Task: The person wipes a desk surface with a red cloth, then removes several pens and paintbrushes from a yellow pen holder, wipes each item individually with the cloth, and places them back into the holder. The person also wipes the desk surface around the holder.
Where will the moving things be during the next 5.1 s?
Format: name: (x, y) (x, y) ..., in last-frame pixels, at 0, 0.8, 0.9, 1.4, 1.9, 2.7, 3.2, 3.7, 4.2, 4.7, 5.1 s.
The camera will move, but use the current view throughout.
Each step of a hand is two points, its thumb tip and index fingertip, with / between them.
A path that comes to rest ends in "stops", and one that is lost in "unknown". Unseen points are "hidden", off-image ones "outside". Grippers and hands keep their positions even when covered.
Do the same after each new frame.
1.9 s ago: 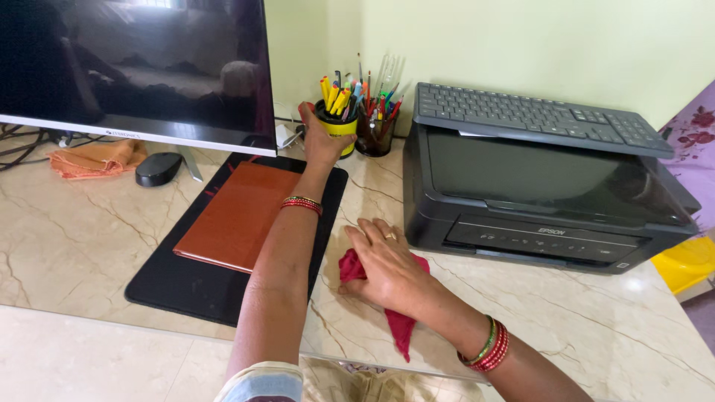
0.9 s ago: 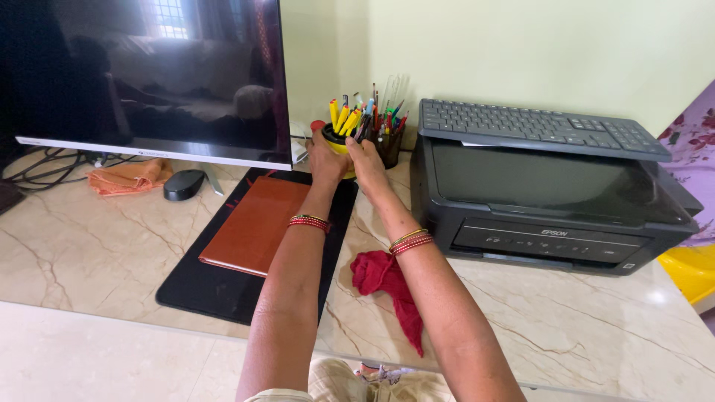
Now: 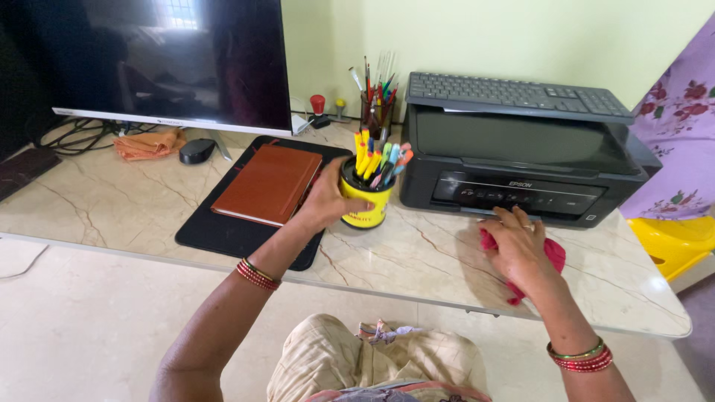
yellow pen holder: (365, 200) (376, 220) stops
red cloth: (527, 256) (519, 251) (519, 251) (519, 251) (519, 251) (519, 251) (519, 251) (519, 251) (506, 243) (457, 249) (460, 254)
pair of yellow pens: hidden hidden hidden hidden (383, 181) (376, 182) (436, 192) (453, 242) (447, 228) (443, 241) (450, 239)
left hand: (370, 207)/(353, 161) (356, 224)/(354, 163) (352, 219)/(345, 161) (336, 200)/(330, 162) (357, 208)/(334, 160) (359, 209)/(335, 160) (344, 207)/(327, 166) (434, 264)/(448, 260) (437, 245)/(440, 241) (441, 250)/(442, 247) (442, 251)/(440, 248)
right hand: (488, 253)/(481, 225) (402, 230)/(406, 198) (403, 225)/(411, 195) (396, 240)/(401, 205) (401, 210)/(410, 177) (374, 175)/(375, 163) (469, 176)/(468, 158) (468, 236)/(463, 223) (510, 226)/(519, 222) (450, 231)/(458, 219) (463, 226)/(461, 212)

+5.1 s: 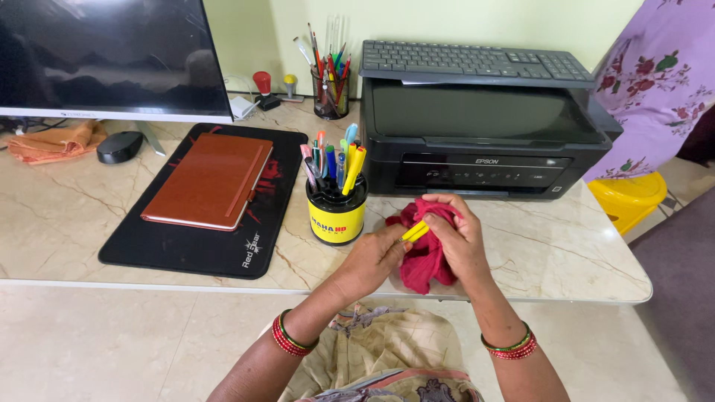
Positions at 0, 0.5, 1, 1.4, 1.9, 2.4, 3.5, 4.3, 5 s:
red cloth: (427, 248) (425, 249) (422, 257) (420, 248) (421, 253) (481, 193) (478, 204) (435, 256) (430, 258)
pair of yellow pens: (416, 231) (395, 224) (398, 207) (377, 200) (379, 204) (389, 200) (432, 206) (416, 231) (404, 242)
left hand: (408, 246)/(406, 242) (394, 234)/(399, 225) (398, 232)/(397, 226) (385, 225)/(393, 217) (387, 223)/(387, 215) (387, 226)/(390, 218) (407, 245)/(403, 238) (393, 234)/(393, 207) (402, 241)/(396, 232)
right hand: (428, 216)/(426, 200) (413, 223)/(404, 200) (411, 228)/(406, 218) (431, 236)/(440, 196) (447, 245)/(453, 243) (503, 200)/(499, 188) (529, 188)/(520, 175) (425, 247)/(426, 237) (415, 260)/(415, 245)

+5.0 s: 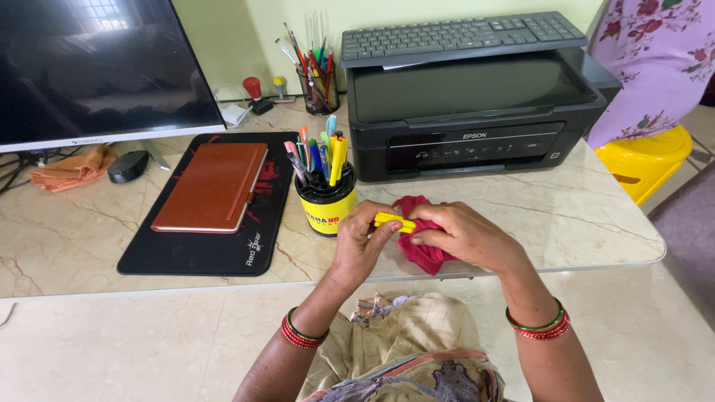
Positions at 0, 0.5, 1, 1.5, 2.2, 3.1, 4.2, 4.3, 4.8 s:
red cloth: (426, 237) (458, 230) (452, 219) (455, 206) (487, 177) (444, 225) (454, 225) (455, 223) (447, 226)
pair of yellow pens: (402, 224) (411, 219) (400, 215) (388, 215) (420, 211) (395, 223) (401, 225) (398, 224) (392, 224)
left hand: (399, 223)/(392, 215) (394, 220)/(392, 210) (393, 217)/(393, 206) (388, 219)/(395, 206) (383, 215)/(390, 205) (385, 211)/(390, 212) (389, 219)/(386, 207) (388, 217)/(385, 205) (382, 214)/(386, 193)
right hand: (412, 240)/(412, 225) (448, 232)/(443, 216) (419, 227)/(409, 208) (408, 220)/(394, 193) (486, 175)/(487, 152) (401, 244)/(405, 220) (413, 248)/(413, 225) (405, 248)/(410, 225) (395, 248)/(395, 224)

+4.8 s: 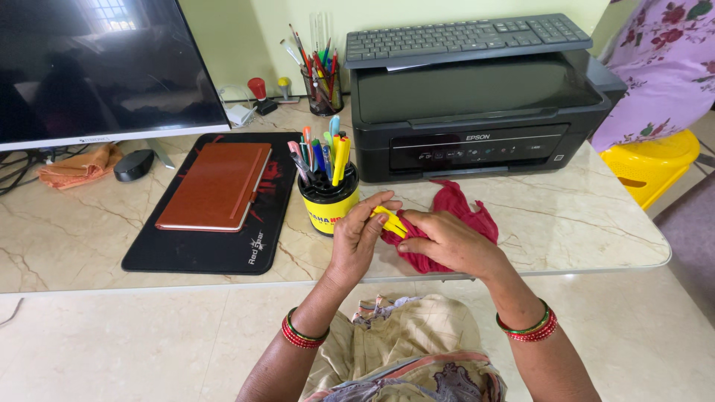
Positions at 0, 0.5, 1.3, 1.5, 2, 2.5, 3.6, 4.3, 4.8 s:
red cloth: (449, 228) (446, 227) (453, 226) (460, 225) (439, 231) (458, 215) (409, 225) (423, 216) (428, 219)
pair of yellow pens: (394, 224) (393, 223) (402, 224) (404, 222) (378, 217) (376, 218) (405, 203) hidden hidden
left hand: (384, 214)/(389, 194) (380, 211)/(384, 198) (392, 221)/(395, 211) (384, 216)/(385, 205) (397, 225)/(403, 209) (382, 218)/(398, 216) (394, 238)/(404, 231) (408, 247)/(413, 241) (403, 242)/(413, 233)
right hand: (397, 249)/(397, 225) (401, 248)/(403, 230) (409, 244)/(412, 225) (424, 243)/(422, 227) (400, 246)/(389, 227) (446, 202)/(432, 180) (393, 210)/(404, 177) (400, 211)/(397, 196) (405, 207)/(415, 176)

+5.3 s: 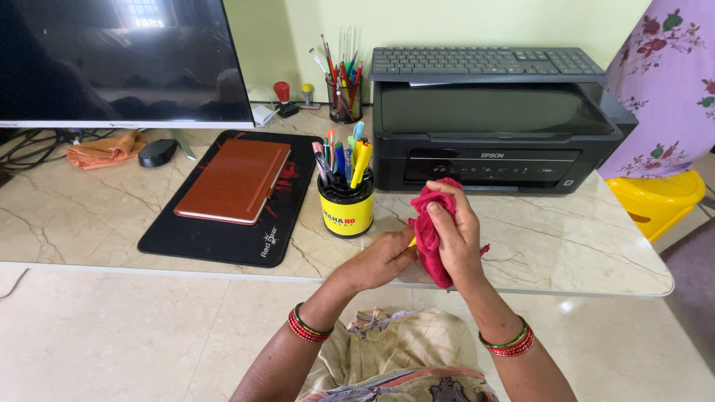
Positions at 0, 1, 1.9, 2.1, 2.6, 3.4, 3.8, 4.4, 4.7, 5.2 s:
pair of yellow pens: (413, 241) (417, 226) (378, 251) (372, 253) (370, 241) (353, 240) stops
left hand: (416, 253)/(420, 244) (409, 243)/(411, 226) (367, 255)/(357, 244) (366, 258)/(359, 241) (361, 251)/(360, 232) (342, 245)/(337, 240) (357, 248)/(338, 255) (352, 245)/(343, 228) (324, 233)/(325, 216) (316, 230)/(317, 215)
right hand: (433, 205)/(429, 187) (416, 226)/(411, 205) (381, 257)/(374, 244) (378, 258)/(372, 246) (380, 246)/(368, 227) (371, 253)/(375, 239) (372, 257)/(374, 249) stops

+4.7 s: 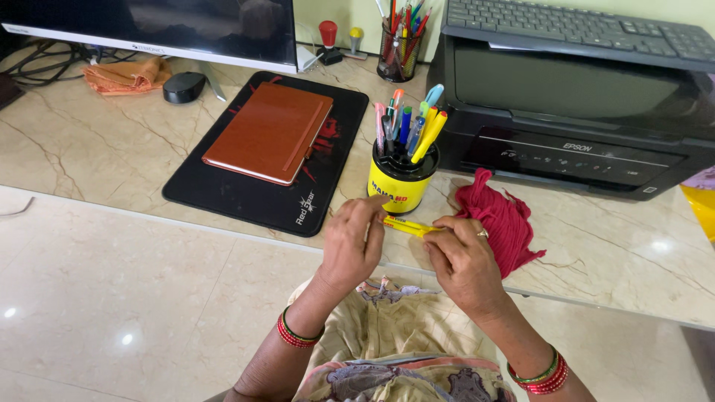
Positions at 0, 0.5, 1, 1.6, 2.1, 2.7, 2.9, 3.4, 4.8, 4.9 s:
red cloth: (499, 222) (499, 222) (499, 222) (499, 222) (499, 222) (499, 222) (499, 222) (499, 222) (480, 202) (483, 203)
pair of yellow pens: (407, 227) (408, 229) (424, 249) stops
bunch of yellow and blue pens: (428, 135) (428, 135) (428, 135) (426, 139) (422, 141) (425, 139) (428, 135) (539, 159) (558, 230) (561, 230)
left hand: (378, 216)/(383, 199) (369, 212)/(374, 196) (396, 178)/(393, 141) (395, 169)/(409, 135) (394, 173)/(385, 122) (414, 197)/(386, 143) (412, 196)/(387, 144) (414, 200)/(388, 151) (471, 229)/(480, 209) (481, 238)/(486, 207)
right hand: (427, 245)/(430, 237) (429, 246)/(431, 238) (439, 175)/(463, 128) (409, 156)/(423, 110) (401, 145)/(428, 118) (415, 129)/(423, 119) (421, 119)/(431, 108) (587, 138)/(585, 135) (580, 245)/(588, 235) (582, 244)/(592, 235)

